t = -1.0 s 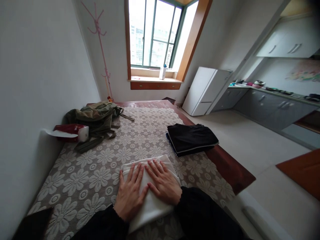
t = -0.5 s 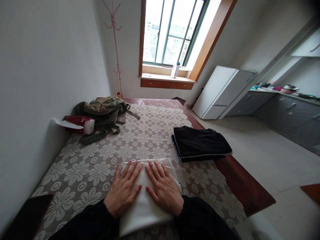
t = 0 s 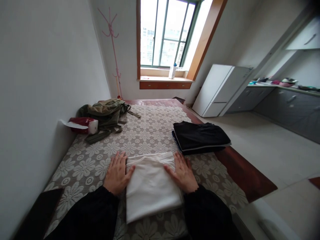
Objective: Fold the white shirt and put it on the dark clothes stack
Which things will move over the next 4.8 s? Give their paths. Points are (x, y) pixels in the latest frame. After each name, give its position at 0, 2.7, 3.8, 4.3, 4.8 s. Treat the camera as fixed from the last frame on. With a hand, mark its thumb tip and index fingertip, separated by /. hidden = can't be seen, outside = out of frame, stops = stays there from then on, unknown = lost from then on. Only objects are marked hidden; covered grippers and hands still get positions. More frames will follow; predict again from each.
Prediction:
white shirt: (151, 185) (151, 195) (152, 182) (157, 175) (186, 121)
left hand: (133, 166)/(129, 158) (128, 181)/(129, 185) (134, 167)/(135, 160) (137, 170)/(136, 157) (137, 168)/(136, 158)
right hand: (166, 167)/(173, 153) (166, 180)/(165, 172) (173, 181)/(165, 168) (175, 172)/(163, 155) (197, 112)/(183, 103)

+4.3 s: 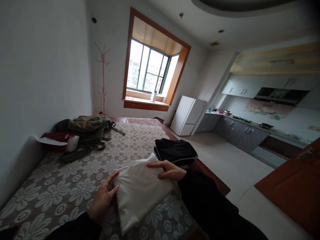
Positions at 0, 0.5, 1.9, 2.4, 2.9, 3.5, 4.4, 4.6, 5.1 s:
white shirt: (142, 188) (167, 136) (172, 142) (174, 144) (171, 142) stops
left hand: (122, 185)/(120, 173) (123, 184)/(120, 175) (122, 181)/(121, 175) (122, 181)/(122, 176) (122, 182)/(123, 177) (122, 181)/(123, 179) (124, 180)/(124, 180) stops
right hand: (158, 181)/(148, 167) (172, 131)/(163, 123) (182, 136)/(175, 130) (184, 143)/(177, 134) (185, 147)/(179, 134) (186, 149)/(178, 142) (169, 142)/(169, 142) (169, 142)/(168, 142) (162, 135)/(161, 133)

